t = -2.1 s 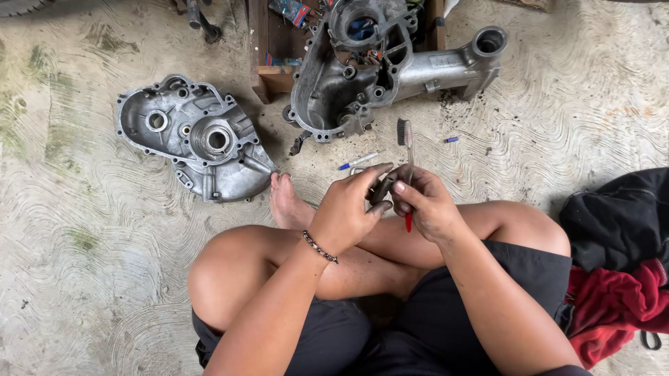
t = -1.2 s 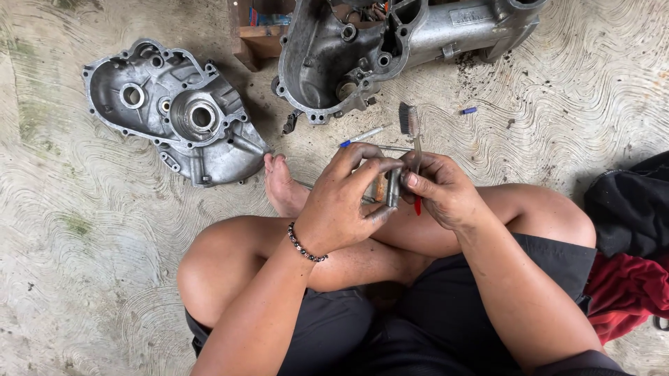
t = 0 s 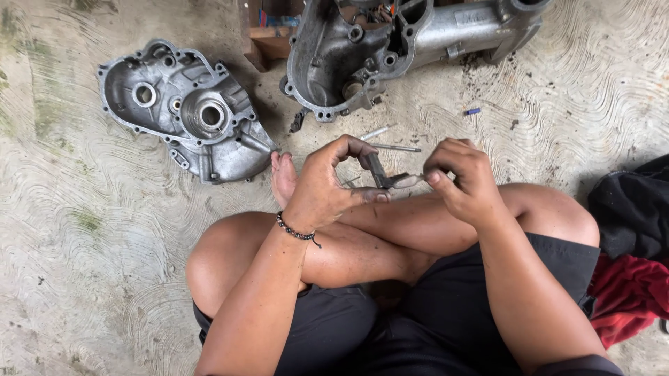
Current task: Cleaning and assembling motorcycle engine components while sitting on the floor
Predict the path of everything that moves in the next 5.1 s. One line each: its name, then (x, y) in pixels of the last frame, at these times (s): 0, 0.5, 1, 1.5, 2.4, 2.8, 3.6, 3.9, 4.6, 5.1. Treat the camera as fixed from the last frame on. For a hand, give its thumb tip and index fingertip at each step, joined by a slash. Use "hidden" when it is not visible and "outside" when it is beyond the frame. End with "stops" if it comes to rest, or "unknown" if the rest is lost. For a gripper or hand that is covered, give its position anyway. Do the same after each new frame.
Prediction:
red-handled toothbrush with dark bristles: (429, 178) (427, 169) (433, 191) (433, 177) (434, 199) (425, 191) (431, 182) (431, 171) (443, 193) (443, 190)
hollow steel cylindrical pin: (377, 170) (394, 186) (394, 186) (395, 184) (394, 179) (384, 175) (385, 187) (385, 188) (384, 199) (383, 199)
left hand: (389, 196)/(375, 157) (403, 217)/(399, 161) (396, 215)/(396, 160) (401, 210)/(401, 157) (406, 203)/(395, 158) (398, 201)/(383, 153) (395, 187)/(397, 194) (391, 192)/(394, 192) (403, 208)/(402, 203) (403, 209)/(401, 201)
right hand: (426, 177)/(429, 179) (432, 172)/(430, 176) (426, 188)/(428, 193) (425, 168)/(435, 169) (437, 189)/(419, 198) (419, 186)/(426, 189) (430, 183)/(416, 192) (432, 168)/(427, 180) (437, 198)/(451, 193) (440, 187)/(455, 189)

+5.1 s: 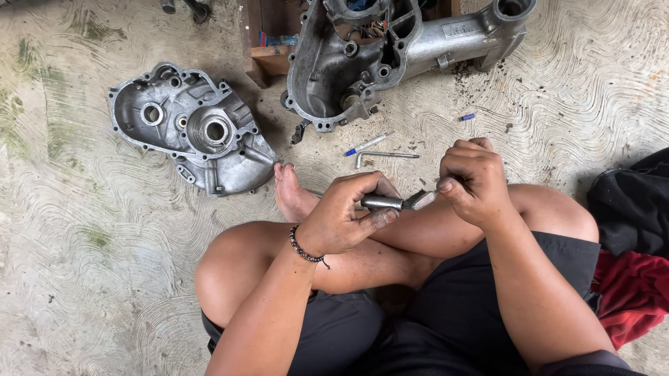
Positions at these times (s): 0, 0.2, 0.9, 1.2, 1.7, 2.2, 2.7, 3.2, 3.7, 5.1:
red-handled toothbrush with dark bristles: (440, 191) (439, 190) (437, 194) (431, 191) (433, 190) (464, 159) (444, 176) (456, 156) (451, 154) (442, 168)
hollow steel cylindrical pin: (382, 202) (380, 201) (385, 208) (377, 200) (384, 209) (385, 201) (390, 196) (392, 195) (388, 185) (384, 175)
left hand: (401, 210)/(399, 203) (399, 209)/(397, 203) (394, 199)/(396, 219) (394, 208)/(390, 198) (392, 197)/(391, 224) (392, 187)/(395, 208) (389, 191)/(408, 189) (389, 192)/(402, 200) (390, 188)/(399, 185) (389, 182)/(394, 169)
right hand: (437, 188)/(452, 191) (434, 187)/(452, 189) (424, 197)/(452, 187) (419, 185)/(442, 188) (416, 195)/(438, 189) (432, 165)/(469, 151) (433, 177)/(450, 175) (439, 154)/(455, 156) (428, 146)/(452, 157) (432, 160)/(449, 175)

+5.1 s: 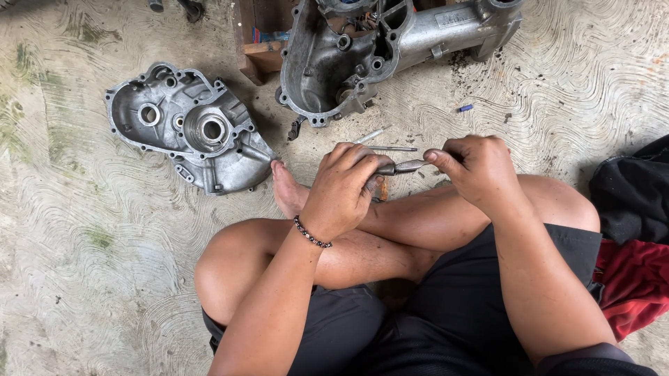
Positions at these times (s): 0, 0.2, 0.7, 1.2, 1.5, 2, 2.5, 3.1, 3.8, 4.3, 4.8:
red-handled toothbrush with dark bristles: (439, 161) (430, 169) (419, 158) (416, 167) (415, 167) (414, 167) (415, 168) (415, 165) (409, 166) (413, 162) (414, 163)
hollow steel cylindrical pin: (379, 169) (382, 167) (354, 147) (354, 149) (352, 149) (354, 150) (356, 152) (359, 153) (353, 156) (352, 156) (357, 152)
left hand: (384, 176)/(389, 163) (387, 176)/(392, 158) (354, 151)/(353, 134) (350, 146)/(349, 129) (351, 145)/(347, 128) (354, 146)/(348, 130) (357, 149)/(351, 134) (361, 152)/(359, 132) (360, 148)/(358, 131) (352, 146)/(355, 133) (356, 150)/(354, 129)
right hand: (428, 153)/(446, 168) (414, 167)/(438, 177) (418, 166)/(414, 152) (411, 170)/(407, 160) (409, 171)/(406, 163) (411, 169)/(406, 160) (412, 167)/(407, 160) (414, 166)/(409, 156) (409, 167)/(405, 156) (414, 162)/(410, 151) (415, 161)/(411, 151)

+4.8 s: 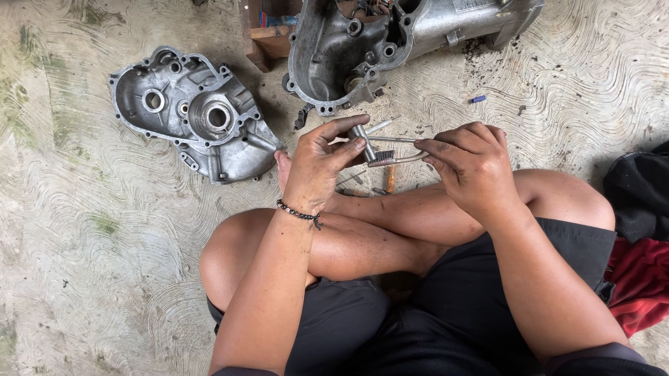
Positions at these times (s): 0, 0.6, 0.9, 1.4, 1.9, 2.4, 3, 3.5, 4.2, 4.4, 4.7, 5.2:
hollow steel cylindrical pin: (365, 143) (363, 146) (365, 145) (362, 145) (360, 145) (361, 147) (359, 146) (360, 146) (357, 144) (359, 144) (359, 140) (339, 133)
left hand: (363, 141)/(362, 119) (371, 146)/(365, 124) (372, 147)/(369, 122) (367, 139)/(369, 119) (363, 141)/(367, 121) (360, 142)/(361, 124) (370, 141)/(355, 125) (366, 141)/(358, 124) (366, 136)/(355, 124) (361, 138)/(360, 124) (363, 138)/(357, 119) (346, 121)/(340, 124)
right hand: (425, 153)/(421, 143) (421, 156)/(418, 147) (418, 160)/(415, 150) (414, 161)/(415, 148) (416, 159)/(415, 148) (413, 161)/(413, 150) (415, 157)/(414, 149) (414, 158)/(414, 150) (415, 158)/(416, 148) (412, 159)/(414, 149) (417, 156)/(417, 146) (427, 147)/(425, 138)

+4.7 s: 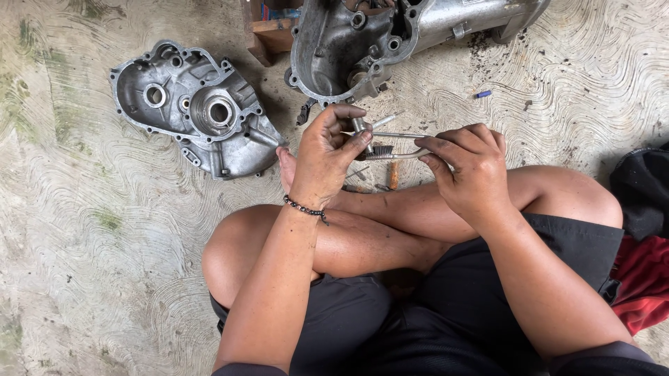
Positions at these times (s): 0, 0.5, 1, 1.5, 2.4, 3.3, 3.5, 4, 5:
red-handled toothbrush with dark bristles: (422, 153) (432, 140) (423, 147) (422, 150) (416, 157) (417, 161) (417, 162) (418, 165) (418, 168)
hollow steel cylindrical pin: (363, 136) (343, 128) (349, 126) (349, 127) (348, 130) (357, 139) (360, 141) (362, 145) (365, 147)
left hand: (368, 134)/(361, 114) (350, 116)/(344, 119) (355, 117)/(348, 120) (356, 117)/(348, 120) (356, 115)/(347, 107) (369, 122)/(364, 109) (373, 126)/(368, 111) (377, 130)/(374, 116) (376, 129)/(378, 118)
right hand: (423, 152)/(422, 141) (432, 143)/(430, 133) (423, 148)/(419, 139) (423, 151)/(419, 141) (415, 156)/(414, 149) (419, 156)/(415, 154) (420, 158)/(413, 153) (418, 162)/(413, 157) (417, 170)/(411, 160)

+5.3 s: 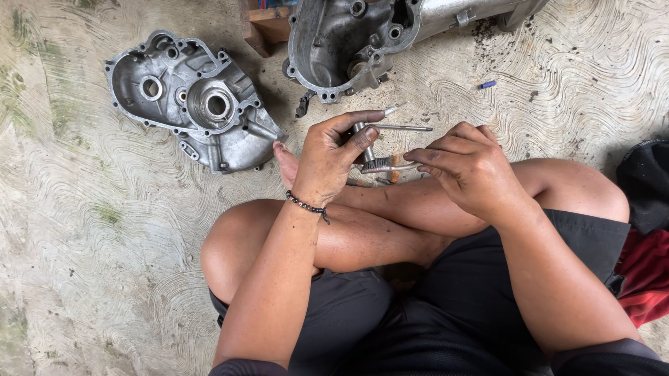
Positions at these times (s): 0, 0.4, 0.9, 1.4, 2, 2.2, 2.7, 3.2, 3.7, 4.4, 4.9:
red-handled toothbrush with dark bristles: (419, 164) (420, 162) (423, 155) (425, 152) (423, 152) (423, 152) (432, 141) (462, 116) (421, 147) (414, 151) (415, 150)
hollow steel cylindrical pin: (365, 141) (366, 143) (366, 140) (364, 128) (367, 132) (368, 133) (365, 123) (360, 124) (385, 138) (379, 143) (381, 143)
left hand: (378, 126)/(380, 112) (380, 127)/(387, 110) (376, 136)/(374, 102) (371, 126)/(371, 102) (375, 132)/(375, 108) (372, 132)/(378, 108) (366, 122)/(368, 93) (370, 132)/(366, 108) (399, 143)/(393, 126) (397, 143)/(387, 134) (395, 144)/(389, 137)
right hand: (418, 166)/(414, 155) (419, 163)/(415, 153) (418, 157)/(421, 143) (422, 151)/(424, 142) (421, 151)/(421, 142) (420, 152)/(421, 142) (430, 142)/(431, 134) (451, 127)/(444, 121) (418, 160)/(411, 155) stops

